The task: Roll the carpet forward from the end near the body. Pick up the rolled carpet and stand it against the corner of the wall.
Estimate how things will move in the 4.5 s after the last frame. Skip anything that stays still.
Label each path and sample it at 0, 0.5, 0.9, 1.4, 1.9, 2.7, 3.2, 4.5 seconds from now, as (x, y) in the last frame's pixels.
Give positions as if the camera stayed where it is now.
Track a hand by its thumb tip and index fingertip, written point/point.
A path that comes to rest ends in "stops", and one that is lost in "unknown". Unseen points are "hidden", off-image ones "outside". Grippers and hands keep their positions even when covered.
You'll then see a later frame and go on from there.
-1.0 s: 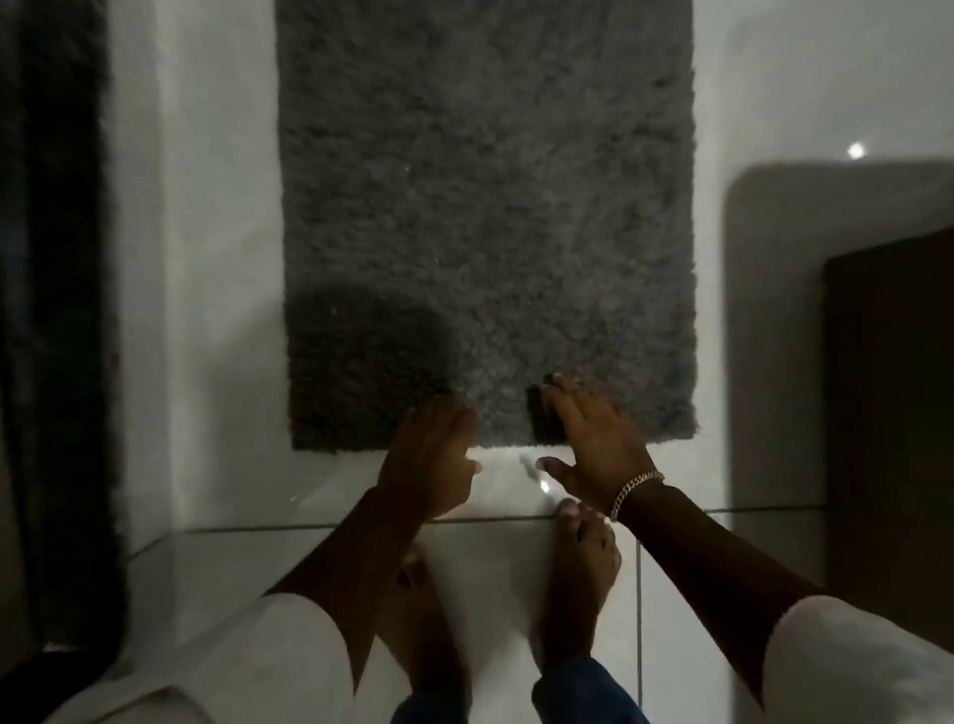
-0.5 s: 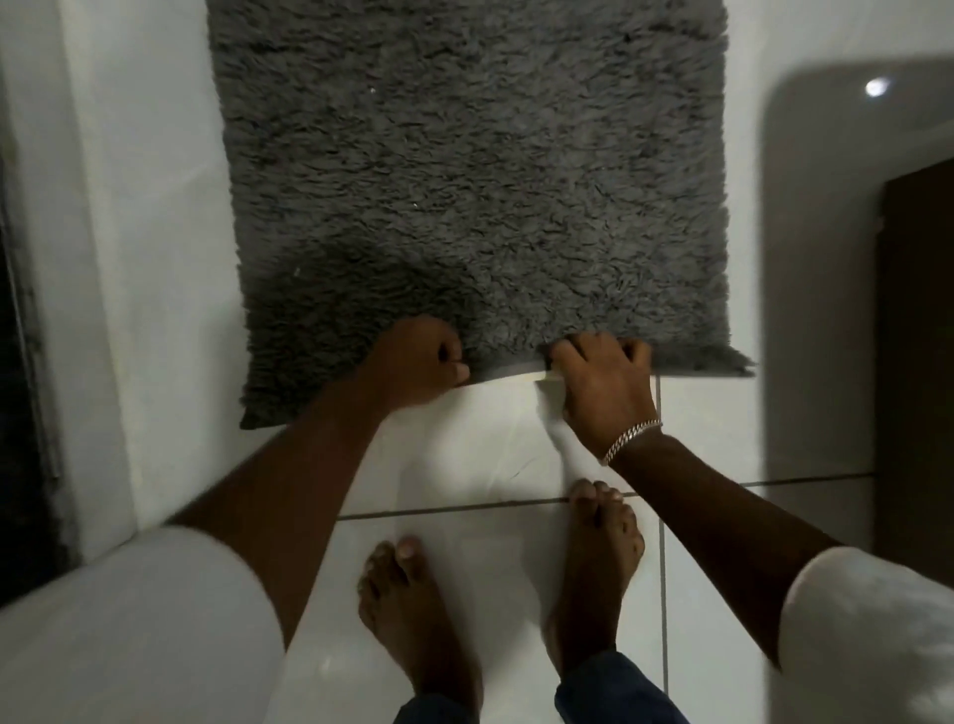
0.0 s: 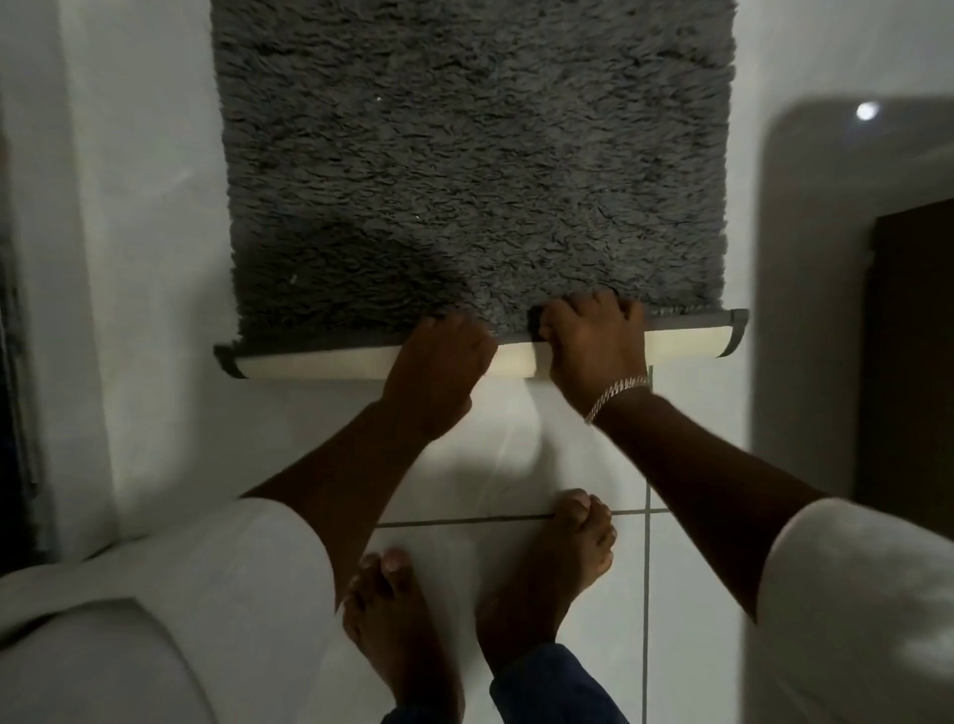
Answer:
gray shaggy carpet with cream backing: (477, 194) (483, 159) (482, 102) (476, 20) outside outside outside outside
left hand: (451, 376)/(473, 352) (490, 360)/(491, 287) (510, 252)/(488, 177) (489, 112)/(455, 50) (497, 64)/outside outside outside outside
right hand: (559, 342)/(551, 333) (549, 287)/(558, 261) (537, 237)/(558, 190) (525, 168)/(552, 110) (524, 58)/(558, 6) outside outside outside

